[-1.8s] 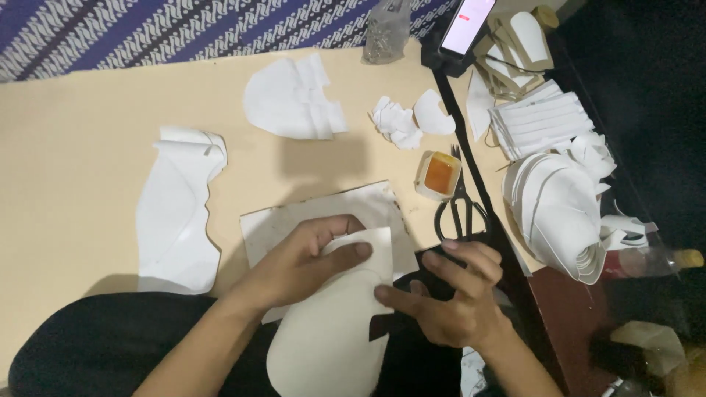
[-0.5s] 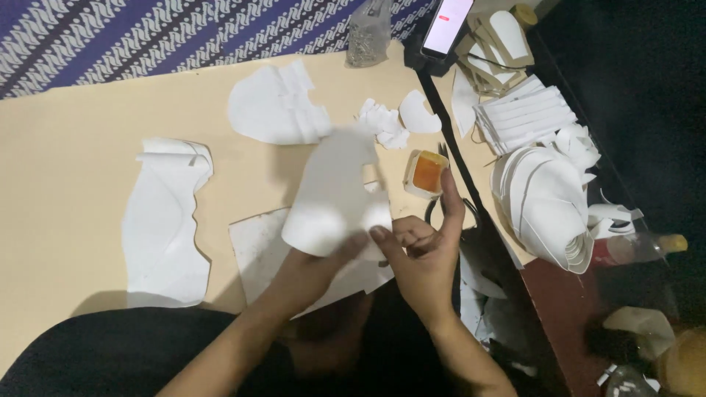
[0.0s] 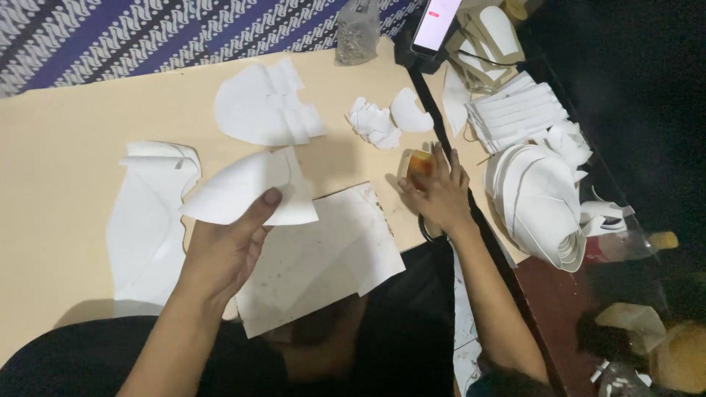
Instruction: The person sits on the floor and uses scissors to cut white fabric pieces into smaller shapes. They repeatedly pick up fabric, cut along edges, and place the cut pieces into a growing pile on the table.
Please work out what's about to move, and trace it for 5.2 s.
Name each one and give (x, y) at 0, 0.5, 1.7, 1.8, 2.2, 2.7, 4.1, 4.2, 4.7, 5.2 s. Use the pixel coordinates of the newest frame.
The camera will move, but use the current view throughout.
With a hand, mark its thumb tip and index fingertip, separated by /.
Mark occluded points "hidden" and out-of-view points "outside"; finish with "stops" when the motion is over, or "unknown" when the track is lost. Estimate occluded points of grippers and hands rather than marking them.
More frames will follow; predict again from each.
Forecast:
rounded white fabric piece with notch: (254, 190) (228, 183) (316, 231) (317, 229) (309, 224) (303, 223) (228, 122) (207, 65) (241, 109) (237, 115)
left hand: (284, 190)/(265, 152) (261, 193)/(241, 145) (354, 263)/(341, 219) (355, 262)/(345, 216) (342, 248)/(345, 212) (334, 241)/(332, 207) (256, 118)/(247, 122) (236, 78)/(215, 62) (258, 126)/(260, 143) (428, 200)/(419, 146)
right hand: (394, 181)/(406, 179) (430, 188)/(434, 183) (402, 228)/(385, 215) (408, 230)/(391, 207) (394, 247)/(365, 236) (363, 269)/(366, 269) (442, 259)/(435, 241) (448, 257)/(441, 238) (464, 223)/(466, 196) (448, 187)/(441, 159)

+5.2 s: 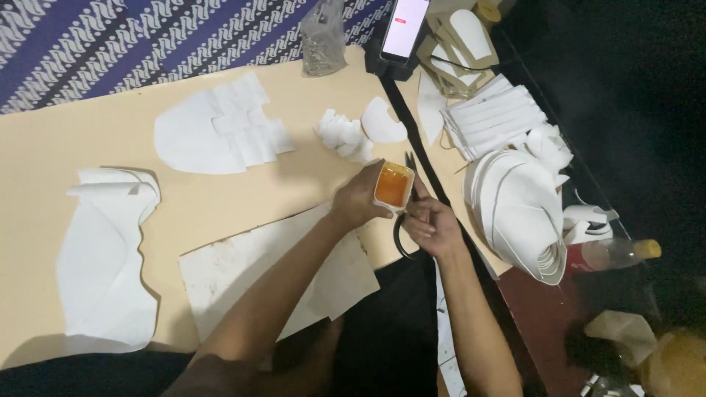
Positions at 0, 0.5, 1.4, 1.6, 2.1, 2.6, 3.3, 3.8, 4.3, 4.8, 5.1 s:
small square glue container: (393, 186) (391, 192) (382, 196) stops
stack of long white fabric pieces: (105, 261) (105, 261) (109, 268) (58, 206) (209, 315) (204, 318) (137, 314) (198, 346) (129, 302) stops
long white scalloped fabric piece: hidden hidden hidden hidden hidden hidden hidden (250, 290) (243, 290) (281, 328) (271, 353)
left hand: (400, 216)/(388, 160) (402, 218)/(389, 164) (120, 222)/(72, 208) (50, 207)/(25, 191) (168, 362)/(207, 339) (235, 240)/(196, 234) (214, 346)/(245, 318) (241, 243)/(212, 213) (248, 203)/(245, 199) (299, 300)/(302, 295) (289, 303)/(299, 313)
right hand: (418, 202)/(410, 173) (414, 241)/(406, 220) (367, 205)/(382, 185) (363, 204)/(373, 204) (390, 207)/(396, 208) (383, 217)/(398, 214) (400, 217)/(409, 203) (403, 219)/(413, 204) (388, 232)/(403, 202) (338, 290)/(372, 236) (323, 320)/(356, 260)

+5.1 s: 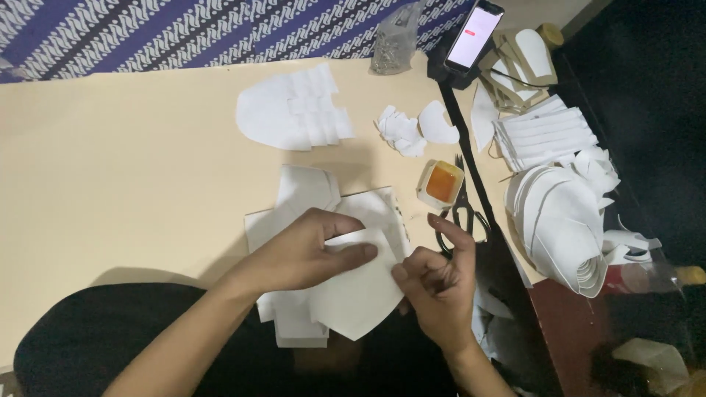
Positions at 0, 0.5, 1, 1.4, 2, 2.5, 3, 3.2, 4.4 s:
long white scalloped fabric piece: (351, 289) (319, 329) (320, 331) (321, 332) (324, 327) (322, 314) (317, 310) (315, 295) (328, 215)
left hand: (377, 246)/(378, 260) (364, 282)/(361, 296) (368, 285)/(369, 299) (368, 288)/(348, 303) (367, 283)/(356, 294) (360, 262)/(381, 250) (350, 254)/(351, 230) (342, 237)/(341, 217) (376, 220)/(376, 263)
right hand: (396, 271)/(432, 222) (398, 280)/(388, 272) (399, 276)/(382, 267) (402, 269)/(380, 256) (415, 280)/(381, 281) (411, 282)/(380, 281) (413, 290)/(387, 296) (433, 304)/(409, 303) (375, 233)/(448, 172)

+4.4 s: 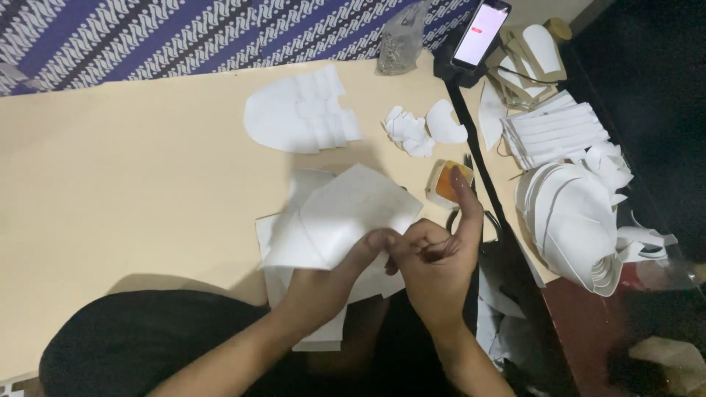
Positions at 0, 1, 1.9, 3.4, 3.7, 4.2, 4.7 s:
long white scalloped fabric piece: (336, 221) (331, 208) (225, 107) (217, 140) stops
long white scalloped fabric piece: hidden hidden hidden (322, 260) (320, 257) (315, 260) (350, 273)
left hand: (385, 226)/(386, 269) (351, 226)/(351, 186) (229, 126)/(236, 93) (348, 217)/(317, 179) (334, 211)/(289, 176) (310, 187)/(302, 186) (380, 229)/(370, 233)
right hand: (384, 238)/(456, 175) (376, 263)/(379, 219) (458, 261)/(456, 228) (431, 196)/(449, 187) (440, 193)/(445, 197) (456, 210)/(461, 209) (491, 239)/(476, 212)

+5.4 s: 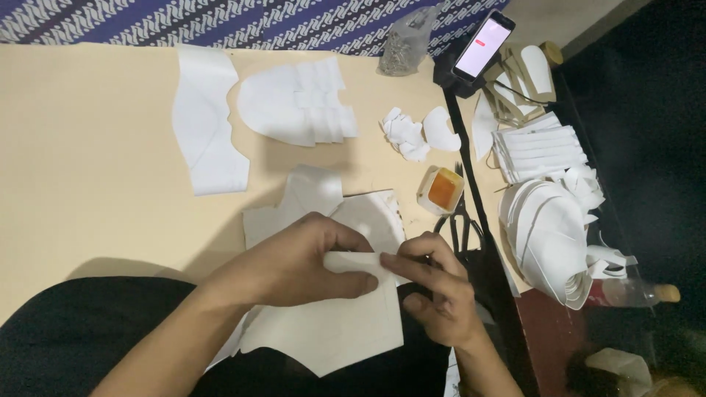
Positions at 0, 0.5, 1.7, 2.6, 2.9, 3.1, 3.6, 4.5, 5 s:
long white scalloped fabric piece: (325, 325) (330, 325) (317, 233) (357, 225) (348, 221) (353, 218) (357, 210) (335, 203) (379, 271)
left hand: (374, 281)/(378, 288) (378, 288)/(358, 300) (311, 166)/(290, 149) (384, 252)/(372, 216) (377, 251)/(357, 202) (371, 247)/(352, 206) (373, 236)/(353, 200) (360, 229)/(348, 192) (379, 308)/(393, 250)
right hand: (406, 288)/(388, 259) (411, 281)/(389, 257) (499, 309)/(489, 245) (407, 240)/(469, 210) (407, 248)/(425, 202) (402, 245)/(422, 200) (407, 248)/(413, 202) (451, 281)/(455, 241) (394, 238)/(451, 155)

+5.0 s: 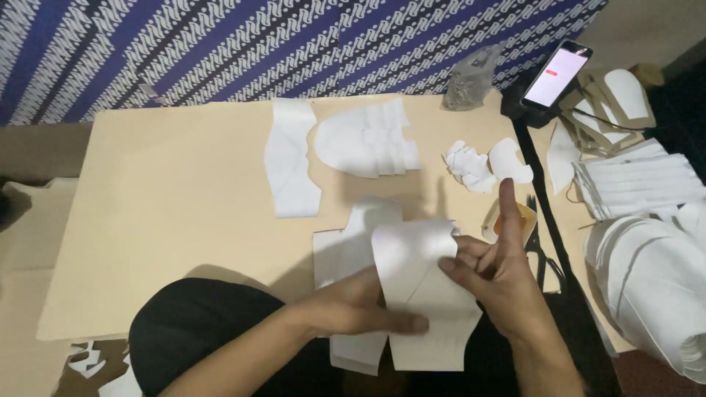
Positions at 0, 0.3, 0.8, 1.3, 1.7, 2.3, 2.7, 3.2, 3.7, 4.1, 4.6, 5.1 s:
long white scalloped fabric piece: (422, 287) (342, 242) (277, 159) (294, 159) stops
long white scalloped fabric piece: hidden hidden (361, 279) (361, 279) (369, 281) (390, 287) (380, 333) (379, 340) (381, 322) (377, 311) (374, 283) (404, 235)
left hand: (424, 325)/(444, 274) (329, 206)/(321, 182) (290, 173)/(277, 160) (362, 214)/(339, 200) (387, 221)/(366, 193) (411, 249)/(404, 249) (434, 300)/(438, 302) (429, 305)/(418, 316) (429, 284)/(433, 291) (420, 266)/(441, 257) (398, 233)/(391, 209) (301, 179)/(354, 149)
right hand: (445, 262)/(505, 184) (462, 237)/(507, 179) (467, 256)/(488, 211) (499, 243)/(524, 232) (494, 228)/(498, 232) (527, 249)/(524, 265) (450, 304)/(437, 285) (473, 296)/(456, 280) (477, 307)/(440, 296) (486, 317)/(448, 303) (522, 334)/(525, 310) (489, 279)/(575, 227)

